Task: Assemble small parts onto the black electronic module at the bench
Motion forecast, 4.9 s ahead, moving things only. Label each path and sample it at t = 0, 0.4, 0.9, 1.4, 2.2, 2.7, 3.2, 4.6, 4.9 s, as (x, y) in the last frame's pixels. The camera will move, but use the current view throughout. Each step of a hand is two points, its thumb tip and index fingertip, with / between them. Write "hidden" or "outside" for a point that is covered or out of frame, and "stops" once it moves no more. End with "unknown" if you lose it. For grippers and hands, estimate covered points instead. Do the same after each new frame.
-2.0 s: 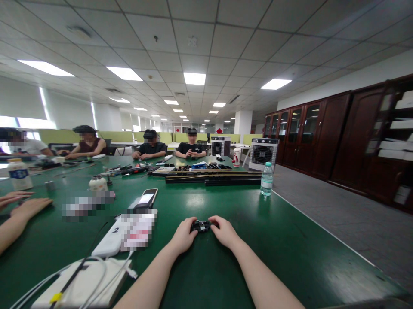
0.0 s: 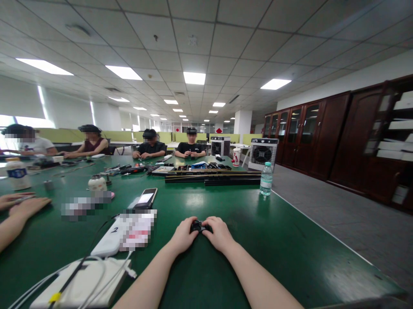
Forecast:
small dark metallic part: hidden hidden (206, 221) (210, 217) (215, 212) (216, 211) (216, 210) (207, 222) (203, 223)
right hand: (204, 232)/(201, 227) (204, 230)/(201, 227) (209, 222)/(205, 219) (211, 219)/(208, 215) (216, 215)/(212, 209) (217, 214)/(213, 208) (218, 213)/(214, 207) (208, 226)/(206, 222) (204, 227)/(201, 223)

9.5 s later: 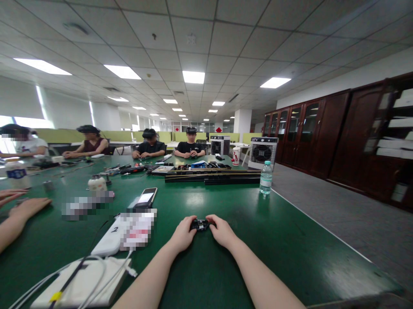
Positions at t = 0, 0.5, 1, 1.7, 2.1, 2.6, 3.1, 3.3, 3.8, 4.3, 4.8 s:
small dark metallic part: hidden hidden hidden hidden hidden (206, 221) (211, 216) (213, 215) (216, 212) (217, 210) (218, 209)
right hand: (211, 226)/(205, 219) (212, 225)/(205, 218) (212, 225)/(205, 218) (205, 232)/(201, 224) (205, 232)/(202, 226) (207, 226)/(204, 222) (212, 220)/(209, 214) (213, 218)/(210, 213) (216, 215)/(214, 209) (218, 214)/(215, 208) (219, 213)/(216, 207)

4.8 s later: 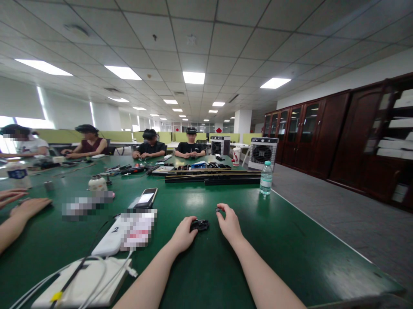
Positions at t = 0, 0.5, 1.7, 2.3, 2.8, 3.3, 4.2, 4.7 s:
small dark metallic part: (218, 209) (216, 210) (203, 222) hidden hidden hidden hidden hidden
right hand: (219, 213)/(217, 207) (217, 213)/(216, 208) (204, 227)/(201, 222) (204, 232)/(201, 227) (205, 232)/(201, 225) (206, 230)/(204, 221) (211, 227)/(204, 220) (211, 225)/(205, 220)

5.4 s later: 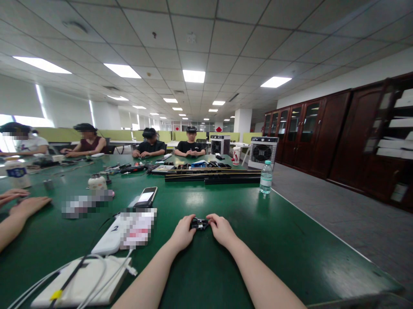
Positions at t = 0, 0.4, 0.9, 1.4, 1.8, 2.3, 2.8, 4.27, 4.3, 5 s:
right hand: (213, 223)/(206, 219) (213, 223)/(205, 219) (212, 222)/(206, 219) (213, 223)/(206, 218) (213, 223)/(206, 219) (206, 226)/(203, 222) (204, 232)/(202, 225) (214, 215)/(210, 210) (214, 215)/(211, 210) (217, 212)/(213, 206)

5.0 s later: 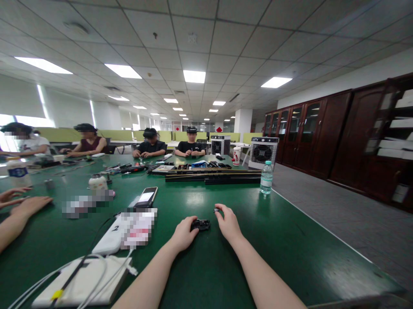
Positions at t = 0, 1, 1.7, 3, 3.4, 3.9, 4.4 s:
right hand: (217, 212)/(214, 206) (218, 211)/(215, 205) (214, 216)/(211, 212) (204, 230)/(201, 226) stops

